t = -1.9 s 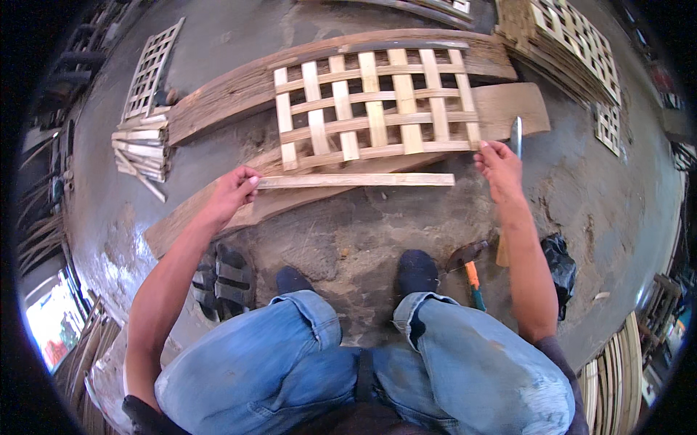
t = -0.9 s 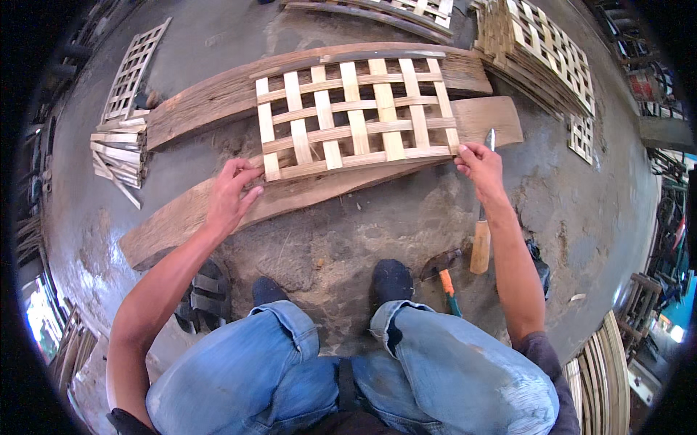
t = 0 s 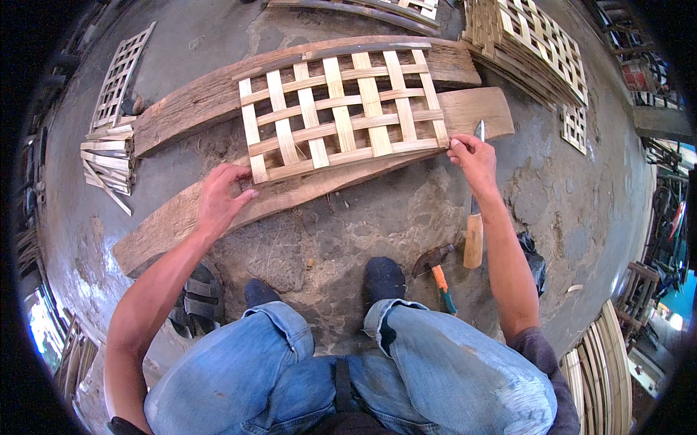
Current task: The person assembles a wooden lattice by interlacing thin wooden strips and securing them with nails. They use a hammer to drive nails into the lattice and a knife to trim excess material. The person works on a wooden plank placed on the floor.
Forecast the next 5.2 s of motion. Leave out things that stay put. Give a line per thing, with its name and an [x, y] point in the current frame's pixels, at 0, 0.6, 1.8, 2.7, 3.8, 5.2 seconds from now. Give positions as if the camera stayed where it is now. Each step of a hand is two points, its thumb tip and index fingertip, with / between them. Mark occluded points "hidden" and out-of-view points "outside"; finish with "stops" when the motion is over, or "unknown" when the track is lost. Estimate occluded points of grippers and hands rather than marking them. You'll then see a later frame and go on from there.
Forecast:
dark bamboo strip: [107, 188] [107, 188] [107, 188] [107, 188] [107, 191] [349, 195]
left hand: [254, 194]/[248, 174] [253, 192]/[249, 176] [252, 193]/[249, 178] [153, 184]/[151, 181] [130, 205]/[123, 201] [182, 181]/[197, 174]
right hand: [453, 142]/[451, 139] [451, 142]/[452, 135] [461, 142]/[460, 138] [371, 282]/[372, 276] [397, 274]/[397, 271] [469, 185]/[460, 183]

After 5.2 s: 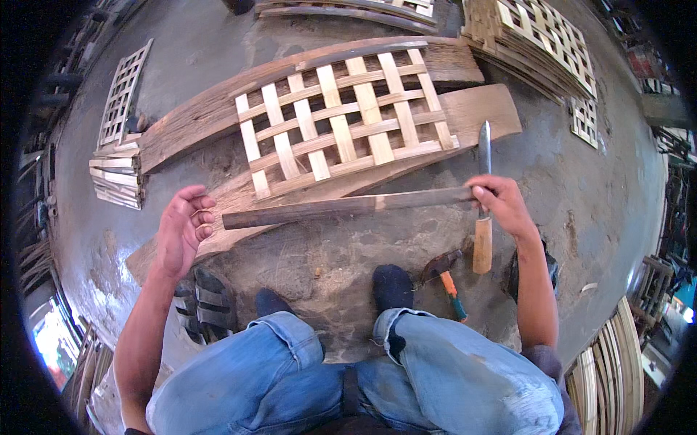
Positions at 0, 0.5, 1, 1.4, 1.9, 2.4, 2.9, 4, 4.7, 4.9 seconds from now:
dark bamboo strip: [351, 206] [360, 166] [356, 158] [358, 163] [359, 162] [361, 161] [361, 162] [358, 163] [353, 247] [353, 247]
left hand: [186, 200]/[201, 190] [244, 202]/[247, 194] [250, 186]/[247, 180] [254, 193]/[251, 188] [257, 192]/[253, 187] [258, 192]/[251, 187] [259, 192]/[253, 186] [254, 197]/[250, 192] [386, 182]/[390, 160] [413, 164]/[416, 141]
right hand: [475, 189]/[466, 187] [470, 134]/[466, 132] [467, 135]/[465, 133] [466, 137]/[465, 134] [465, 136]/[463, 133] [469, 134]/[468, 132] [464, 137]/[464, 134] [465, 136]/[464, 134] [472, 237]/[493, 222] [470, 237]/[490, 224]

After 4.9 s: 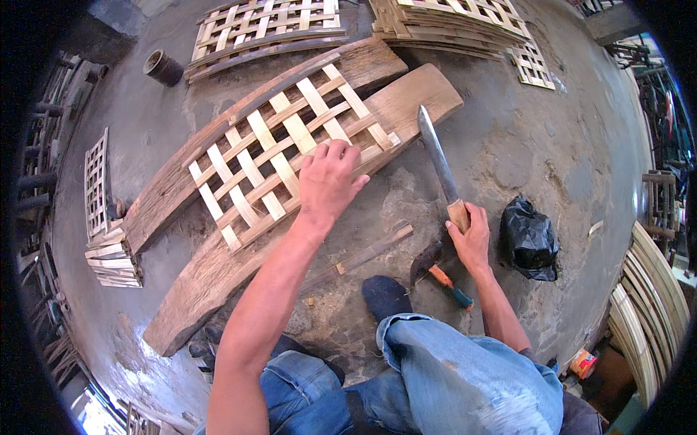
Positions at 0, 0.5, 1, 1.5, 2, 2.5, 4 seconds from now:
woven bamboo lattice panel: [283, 147] [285, 148] [274, 143] [217, 130] [247, 79] [248, 82] [249, 87]
long knife with wooden handle: [444, 178] [436, 175] [440, 168] [447, 133] [408, 47] [420, 26] [433, 26]
left hand: [363, 175]/[358, 153] [359, 168]/[358, 156] [358, 163]/[364, 150] [321, 73]/[326, 59] [298, 22]/[290, 14] [295, 20]/[282, 16] [307, 18]/[297, 13]
right hand: [451, 225]/[466, 205] [440, 229]/[455, 209] [442, 214]/[457, 195] [449, 202]/[468, 176] [439, 122]/[455, 74] [444, 110]/[461, 62] [462, 85]/[471, 45]

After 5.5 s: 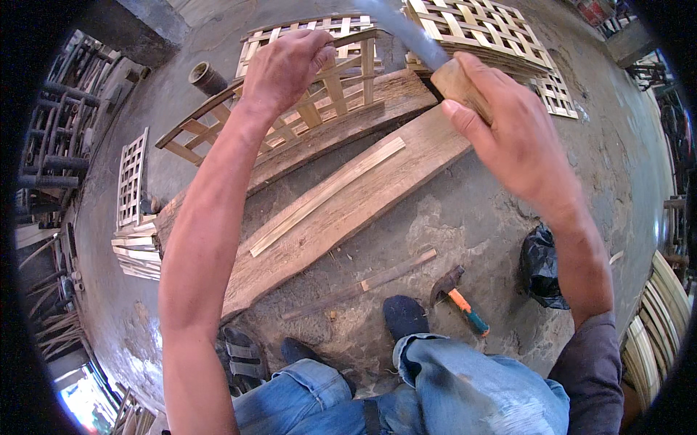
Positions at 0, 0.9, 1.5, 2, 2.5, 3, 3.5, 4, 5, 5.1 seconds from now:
woven bamboo lattice panel: [283, 112] [284, 177] [313, 178] [292, 163] [294, 166] [295, 168] [287, 171] stops
pale bamboo strip: [327, 194] [327, 194] [321, 203] [318, 208] [365, 178] [327, 212] stops
long knife with wooden handle: [423, 48] [489, 216] stops
left hand: [332, 48]/[322, 45] [380, 164]/[369, 145] [210, 212]/[222, 213] [223, 203]/[219, 192] [227, 209]/[221, 197] [228, 211]/[221, 198] [226, 213]/[219, 200] [234, 214]/[226, 201] [219, 230]/[211, 218] [224, 242]/[217, 229]
right hand: [451, 111]/[467, 71] [450, 200]/[459, 182] [418, 142]/[407, 137] [408, 153]/[396, 141] [408, 156]/[407, 151] [407, 165]/[407, 155] [382, 143]/[380, 132] [390, 147]/[386, 133] [409, 148]/[405, 136] [412, 157]/[406, 144]

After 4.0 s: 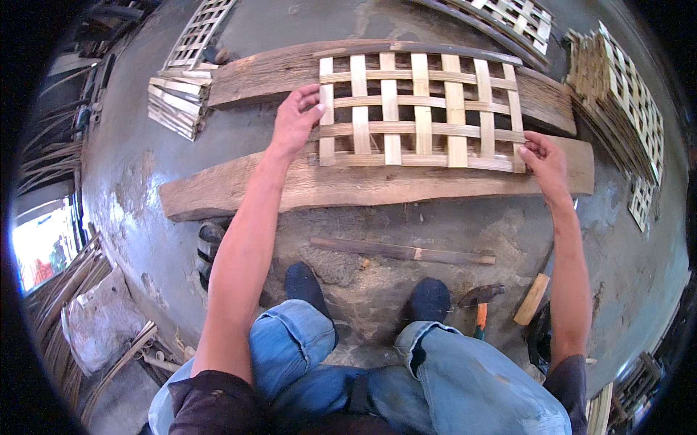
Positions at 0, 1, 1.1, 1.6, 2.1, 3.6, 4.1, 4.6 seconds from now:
dark bamboo strip: [404, 252] [404, 252] [404, 252] [404, 252] [404, 252] [429, 189] [425, 156] [423, 157]
left hand: [324, 107]/[319, 87] [297, 117]/[294, 98] [298, 133]/[296, 115] [314, 171]/[307, 141] [308, 167]/[305, 137] [310, 191]/[312, 172] [311, 164]/[314, 142] [314, 166]/[315, 145]
right hand: [519, 149]/[521, 133] [533, 163]/[535, 149] [531, 173]/[533, 158] [523, 175]/[524, 157] [527, 177]/[528, 159] [546, 216]/[549, 196] [537, 182]/[537, 164] [534, 181]/[533, 163]

